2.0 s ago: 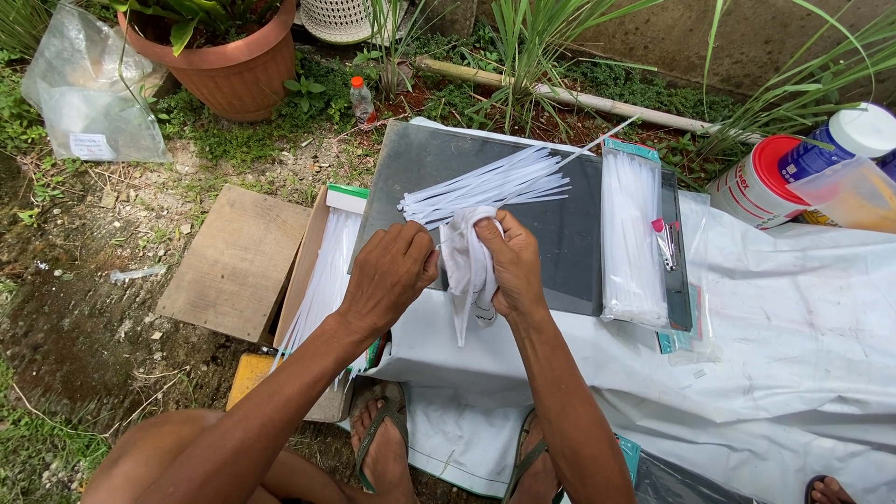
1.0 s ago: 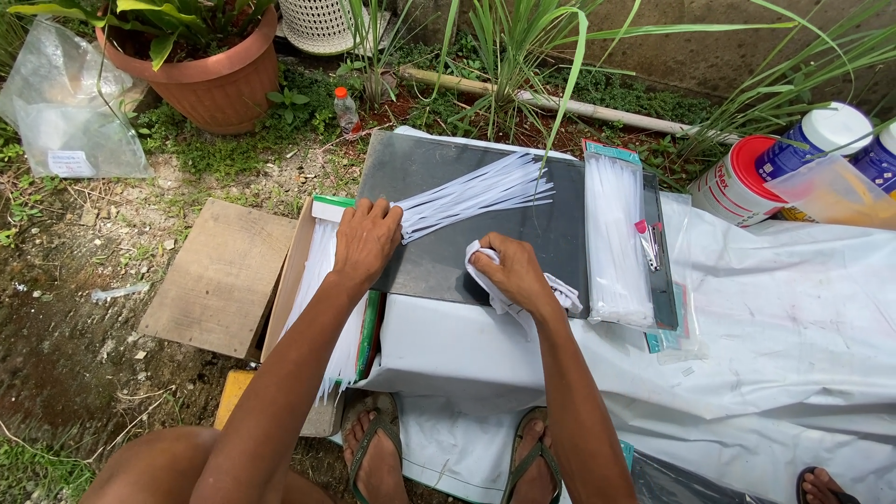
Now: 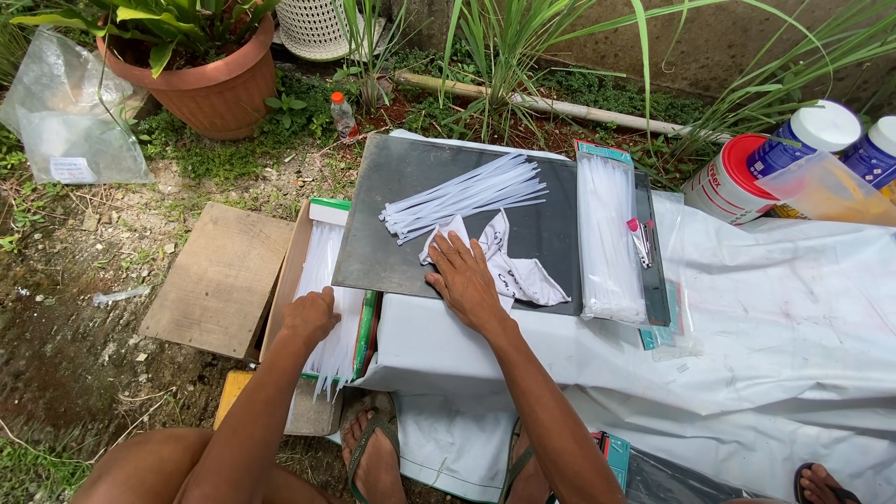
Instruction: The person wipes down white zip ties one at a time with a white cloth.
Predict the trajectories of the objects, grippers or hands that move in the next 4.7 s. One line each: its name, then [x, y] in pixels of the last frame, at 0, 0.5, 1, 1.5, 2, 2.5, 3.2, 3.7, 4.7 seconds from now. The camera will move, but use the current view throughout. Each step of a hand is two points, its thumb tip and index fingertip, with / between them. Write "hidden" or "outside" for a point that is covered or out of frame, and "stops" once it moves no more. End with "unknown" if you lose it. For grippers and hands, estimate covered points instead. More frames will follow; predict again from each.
white cloth: [504, 263] [504, 263] [504, 263] [510, 262] [448, 245] [456, 259] [445, 291] [495, 266] [439, 275]
white zip tie: hidden hidden [280, 309] [340, 281] [433, 314] [468, 293] [485, 289] [466, 237] [446, 204]
left hand: [334, 316]/[325, 307] [315, 295]/[306, 285] [294, 299]/[294, 296] [346, 263]/[349, 265] [439, 290]/[444, 290] [425, 230]/[429, 219] [428, 264]/[435, 257] [363, 218]/[362, 212] [419, 260]/[423, 270]
right hand: [425, 275]/[428, 249] [426, 275]/[427, 249] [442, 266]/[437, 244] [469, 249]/[467, 247] [465, 228]/[452, 218] [454, 230]/[445, 243] [439, 258]/[438, 273] [489, 240]/[489, 254] [427, 246]/[426, 252]

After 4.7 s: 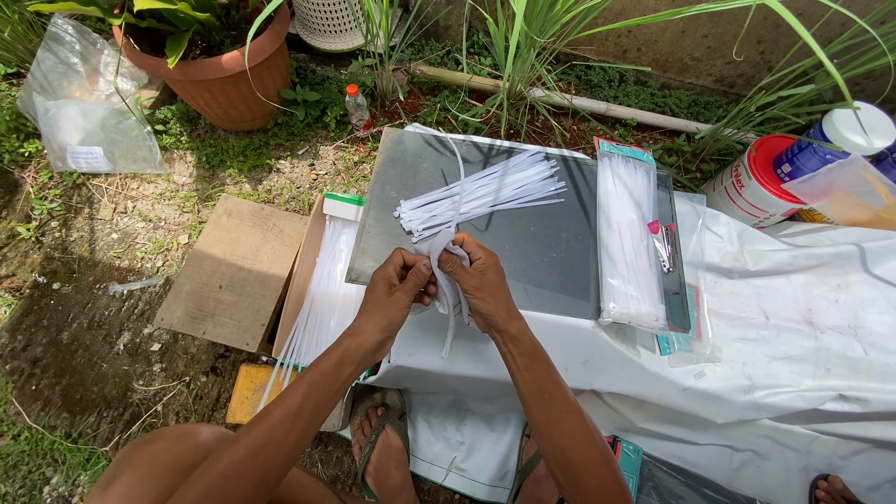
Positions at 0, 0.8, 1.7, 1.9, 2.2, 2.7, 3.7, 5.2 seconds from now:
white cloth: [448, 277] [591, 228] [449, 256] [475, 246] [558, 221] [583, 230] [572, 271] [572, 271]
white zip tie: [456, 203] [481, 221] [498, 179] [572, 157] [527, 219] [475, 205] [479, 210] hidden
left hand: [427, 260]/[432, 270] [408, 258]/[412, 265] [436, 252]/[445, 266] [446, 259]/[454, 277] [417, 258]/[416, 269] [383, 233]/[381, 231] [399, 227]/[394, 227] [337, 297]/[329, 296]
right hand: [436, 246]/[435, 252] [647, 188]/[643, 176] [450, 241]/[439, 243] [496, 213]/[486, 205] [596, 187]/[592, 172] [592, 199]/[592, 207] [486, 257]/[500, 228] [491, 243]/[496, 224]

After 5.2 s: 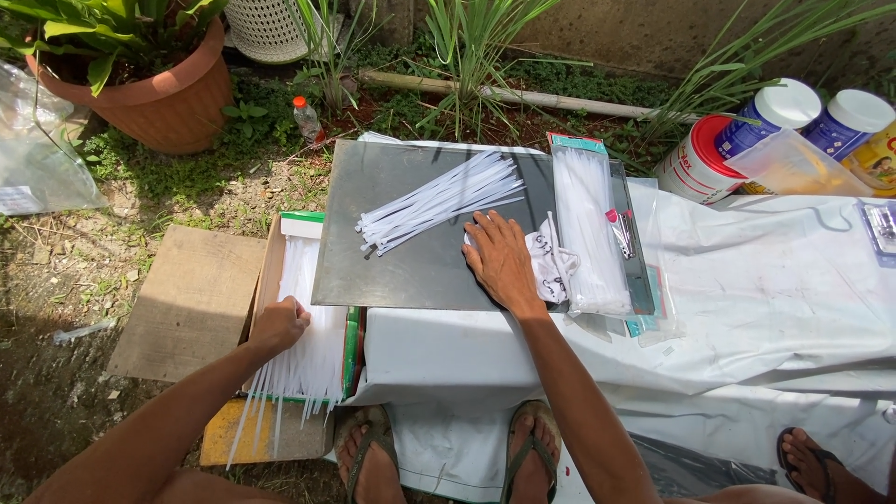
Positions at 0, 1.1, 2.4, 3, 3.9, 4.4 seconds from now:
white cloth: [543, 262] [543, 262] [543, 262] [543, 262] [515, 214] [460, 227]
white zip tie: hidden hidden hidden [277, 305] [448, 258] [457, 291]
left hand: [310, 316]/[301, 316] [307, 289]/[289, 273] [295, 274]/[286, 287] [275, 286]/[269, 284] [444, 266]/[465, 282] [473, 273]/[476, 292]
right hand: [463, 246]/[466, 226] [468, 247]/[469, 228] [475, 247]/[472, 235] [476, 249]/[479, 234] [550, 198]/[546, 194] [491, 208]/[491, 205]

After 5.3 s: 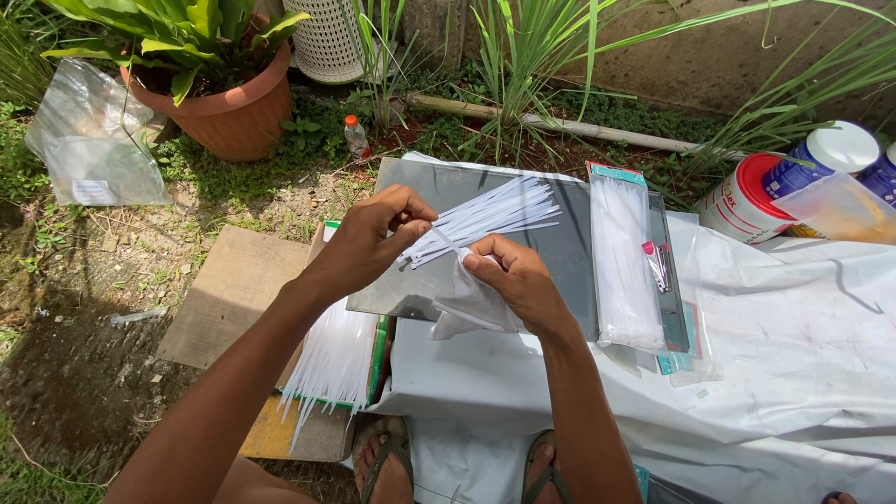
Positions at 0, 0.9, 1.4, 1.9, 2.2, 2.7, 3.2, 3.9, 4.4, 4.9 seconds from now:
white cloth: [473, 301] [564, 250] [477, 279] [481, 279] [481, 286] [480, 303] [471, 292] [566, 243] [498, 266] [466, 278]
white zip tie: [490, 277] [394, 139] [578, 198] [549, 164] [520, 160] [539, 191] [501, 207] [486, 211] [481, 151] [541, 172]
left hand: [425, 224]/[431, 225] [322, 151]/[321, 146] [475, 234]/[474, 232] [476, 265]/[469, 253] [479, 262]/[476, 241] [462, 251]/[463, 244] [463, 256]/[470, 232] [403, 236]/[408, 233] [430, 231]/[429, 225] [459, 259]/[460, 253]
right hand: [470, 259]/[471, 264] [610, 205]/[598, 201] [502, 231]/[493, 237] [492, 233]/[487, 230] [483, 236]/[488, 237] [481, 263]/[479, 264] [485, 241]/[484, 254] [614, 215]/[604, 208] [526, 224]/[518, 222] [473, 244]/[466, 252]

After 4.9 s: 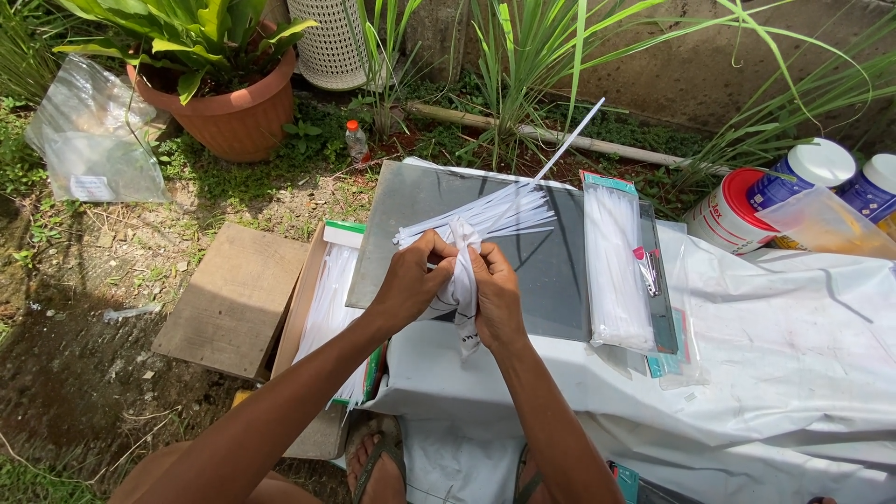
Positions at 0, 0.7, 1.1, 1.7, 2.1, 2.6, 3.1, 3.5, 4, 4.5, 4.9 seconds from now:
white cloth: [462, 280] [542, 244] [567, 245] [469, 272] [497, 257] [576, 250] [465, 283] [572, 252] [539, 269] [524, 309] [523, 308]
white zip tie: [536, 179] [538, 225] [486, 194] [527, 197] [538, 214] [552, 173] [558, 170] [513, 228] [474, 226] hidden hidden
left hand: [455, 261]/[456, 255] [429, 250]/[430, 246] [395, 223]/[395, 218] [464, 252]/[465, 249] [459, 271]/[464, 268] [422, 229]/[425, 225] [454, 267]/[462, 265] [406, 248]/[403, 250] [399, 238]/[397, 235] [368, 240]/[364, 231] [426, 261]/[422, 222]
right hand: [469, 246]/[462, 255] [586, 213]/[572, 212] [617, 223]/[608, 214] [484, 243]/[478, 250] [530, 232]/[527, 236] [627, 225]/[618, 222] [479, 249]/[476, 256] [616, 213]/[614, 217] [554, 236]/[555, 240] [464, 294]/[467, 290] [462, 295]/[465, 293]

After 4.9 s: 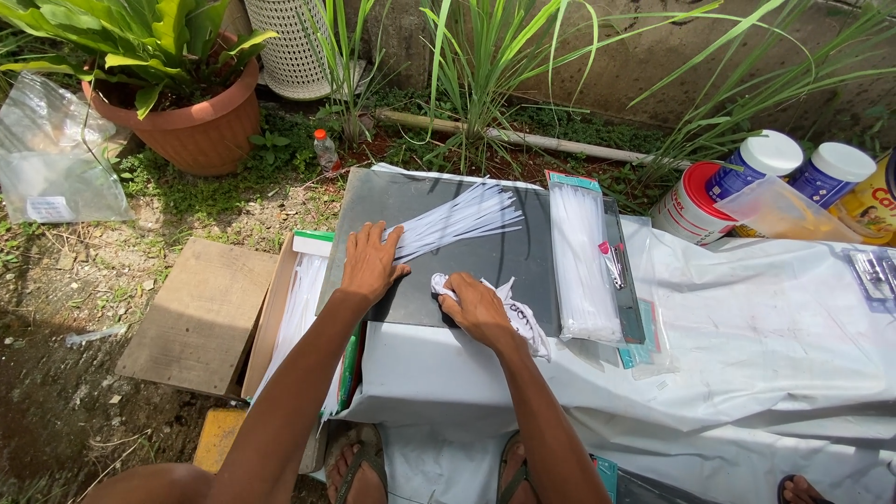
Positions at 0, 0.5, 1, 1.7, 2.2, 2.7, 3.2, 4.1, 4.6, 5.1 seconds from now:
white cloth: [504, 308] [503, 313] [502, 307] [508, 300] [509, 299] [510, 297] [508, 296] [460, 278] [446, 279] [446, 296]
white zip tie: hidden hidden hidden hidden hidden [278, 333] [261, 266] [321, 256] [435, 346] [463, 303]
left hand: [406, 266]/[401, 228] [393, 247]/[399, 230] [296, 248]/[292, 246] [324, 333]/[287, 301] [296, 306]/[287, 305] [298, 281]/[283, 288] [253, 272]/[250, 273] [315, 261]/[319, 267] [446, 297]/[445, 299] [435, 243]/[444, 235]
right hand: [444, 299]/[447, 296] [443, 300]/[444, 298] [443, 294]/[445, 294] [455, 281]/[459, 281] [453, 279]/[458, 278] [456, 281]/[461, 281] [459, 273]/[462, 277] [466, 256]/[464, 263] [459, 246]/[451, 254] [441, 259]/[441, 270]

